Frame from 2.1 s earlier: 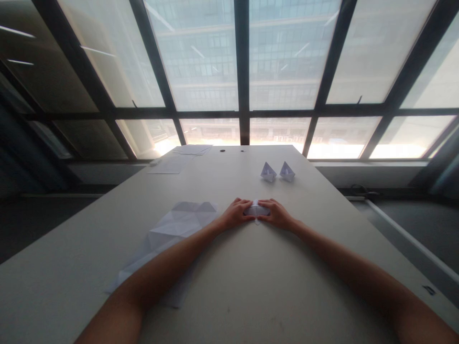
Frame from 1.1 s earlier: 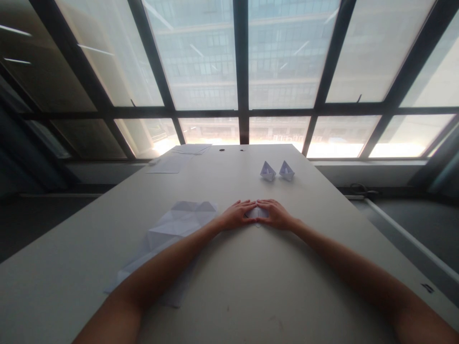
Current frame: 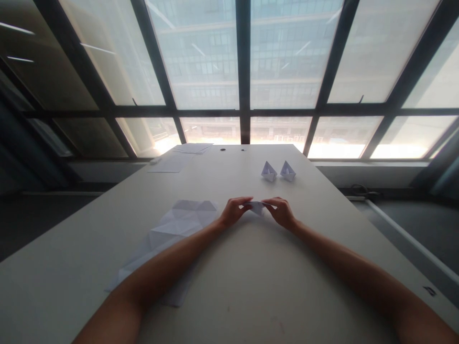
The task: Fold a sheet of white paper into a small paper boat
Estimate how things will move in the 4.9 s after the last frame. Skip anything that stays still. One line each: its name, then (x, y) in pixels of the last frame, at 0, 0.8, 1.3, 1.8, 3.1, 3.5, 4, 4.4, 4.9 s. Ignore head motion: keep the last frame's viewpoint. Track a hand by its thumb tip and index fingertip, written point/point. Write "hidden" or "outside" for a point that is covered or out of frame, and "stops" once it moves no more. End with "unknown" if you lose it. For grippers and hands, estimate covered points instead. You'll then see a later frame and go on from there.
white folded paper boat: (257, 207) (256, 208) (258, 206) (257, 206) (258, 210) (268, 251) (269, 249) (265, 225) (258, 213)
left hand: (254, 205)/(254, 198) (257, 216)/(260, 200) (253, 204)/(256, 202) (250, 201)/(256, 194) (250, 205)/(256, 205) (253, 204)/(258, 206) (259, 252)/(262, 240) (255, 221)/(254, 221) (249, 211)/(248, 212)

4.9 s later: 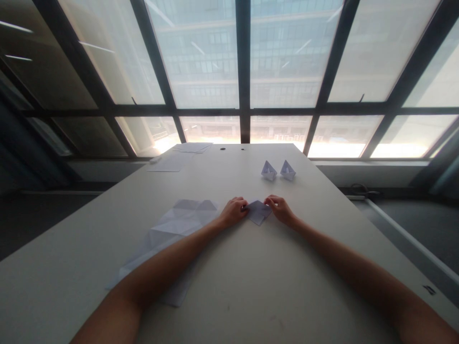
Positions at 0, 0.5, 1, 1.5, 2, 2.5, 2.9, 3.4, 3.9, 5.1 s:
white folded paper boat: (258, 212) (254, 220) (258, 213) (252, 214) (253, 213) (255, 218) (254, 215) (255, 215) (254, 214) (255, 205)
left hand: (249, 210)/(248, 211) (248, 200)/(250, 210) (249, 211)/(252, 200) (244, 207)/(252, 207) (248, 210)/(256, 207) (250, 211)/(257, 207) (255, 217)/(256, 202) (251, 215)/(257, 203) (256, 217)/(258, 203) (254, 212)/(250, 199)
right hand: (265, 199)/(264, 207) (257, 219)/(256, 219) (265, 201)/(264, 195) (261, 214)/(253, 213) (259, 213)/(254, 212) (258, 219)/(255, 221) (256, 215)/(248, 210) (257, 216)/(253, 202) (260, 214)/(253, 205) (262, 209)/(263, 199)

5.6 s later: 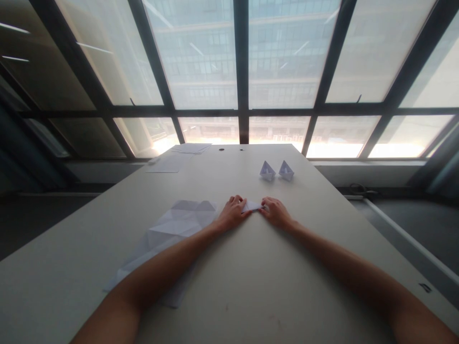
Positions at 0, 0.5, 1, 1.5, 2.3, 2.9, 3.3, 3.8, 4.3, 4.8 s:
white folded paper boat: (252, 205) (253, 205) (254, 206) (252, 208) (252, 208) (256, 220) (258, 218) (255, 206) (255, 208) (256, 220)
left hand: (252, 211)/(248, 202) (250, 207)/(249, 203) (249, 204)/(253, 199) (245, 204)/(251, 200) (251, 208)/(250, 202) (257, 216)/(252, 217) (259, 219)/(253, 224) (256, 210)/(253, 212) (256, 211)/(254, 213) (256, 211)/(248, 217)
right hand: (260, 209)/(262, 208) (260, 209)/(260, 206) (263, 203)/(260, 198) (259, 206)/(252, 205) (257, 212)/(253, 206) (254, 210)/(253, 209) (258, 203)/(260, 207) (255, 214)/(254, 201) (255, 208)/(257, 211) (255, 207)/(260, 214)

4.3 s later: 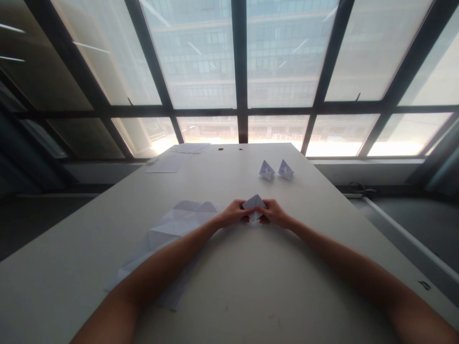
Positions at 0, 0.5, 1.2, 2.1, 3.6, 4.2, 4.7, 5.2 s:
white folded paper boat: (255, 207) (255, 219) (255, 220) (254, 205) (250, 193) (245, 199) (250, 206) (253, 212)
left hand: (256, 211)/(254, 213) (255, 210)/(248, 217) (255, 207)/(250, 216) (245, 195)/(246, 201) (243, 195)/(243, 189) (248, 201)/(250, 197) (253, 207)/(254, 203) (249, 200)/(251, 201)
right hand: (255, 208)/(256, 211) (254, 207)/(260, 213) (256, 208)/(262, 215) (265, 197)/(268, 206) (257, 214)/(260, 214) (253, 215)/(258, 220) (252, 212)/(260, 218) (254, 216)/(263, 222)

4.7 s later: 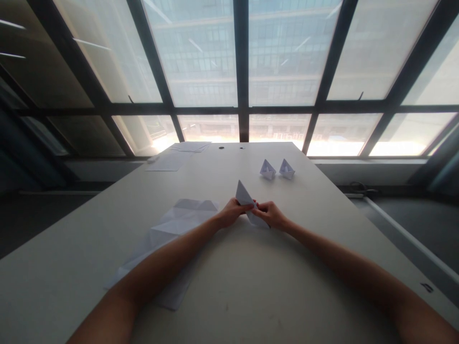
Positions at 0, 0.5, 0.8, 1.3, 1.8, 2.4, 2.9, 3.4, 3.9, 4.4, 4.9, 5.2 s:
white folded paper boat: (250, 205) (253, 211) (255, 215) (251, 207) (248, 201) (246, 199) (258, 194) (247, 200) (255, 207) stops
left hand: (253, 206)/(255, 202) (250, 199)/(252, 200) (240, 190)/(243, 191) (252, 205)/(254, 203) (247, 196)/(248, 197) (233, 186)/(234, 188) (244, 192)/(244, 192) (251, 203)/(251, 199) (255, 208)/(256, 208) (251, 209)/(252, 211) stops
right hand: (253, 211)/(260, 218) (254, 216)/(263, 221) (256, 218)/(263, 223) (254, 212)/(262, 219) (254, 215)/(258, 221) (258, 208)/(259, 215) (262, 209)/(266, 216) (255, 211)/(262, 219) (260, 208)/(260, 212) stops

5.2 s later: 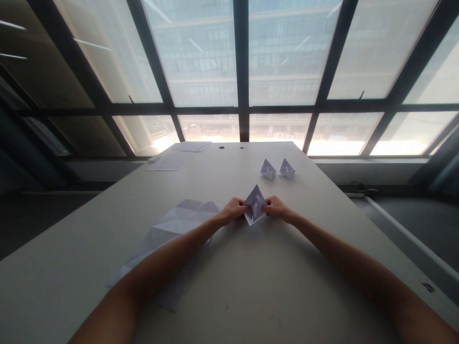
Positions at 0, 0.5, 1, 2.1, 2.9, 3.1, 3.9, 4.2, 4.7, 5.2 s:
white folded paper boat: (255, 205) (253, 205) (252, 190) (250, 170) stops
creased white paper sheet: (171, 244) (171, 244) (171, 244) (171, 244) (171, 244) (171, 244) (221, 241) (260, 228) (255, 227) (253, 226)
left hand: (251, 209)/(250, 213) (248, 209)/(244, 213) (247, 195)/(243, 196) (245, 174)/(244, 174) (241, 169)/(238, 172) (231, 174)/(231, 174) (238, 220)/(242, 207) (271, 209)/(272, 198) (262, 205)/(258, 194) (241, 203)/(240, 194)
right hand: (262, 210)/(262, 213) (263, 209)/(265, 212) (264, 196)/(266, 206) (267, 198)/(268, 205) (266, 198)/(268, 205) (266, 198)/(267, 205) (265, 197)/(265, 204) (270, 197)/(264, 193) (264, 203)/(264, 194) (265, 203)/(264, 193)

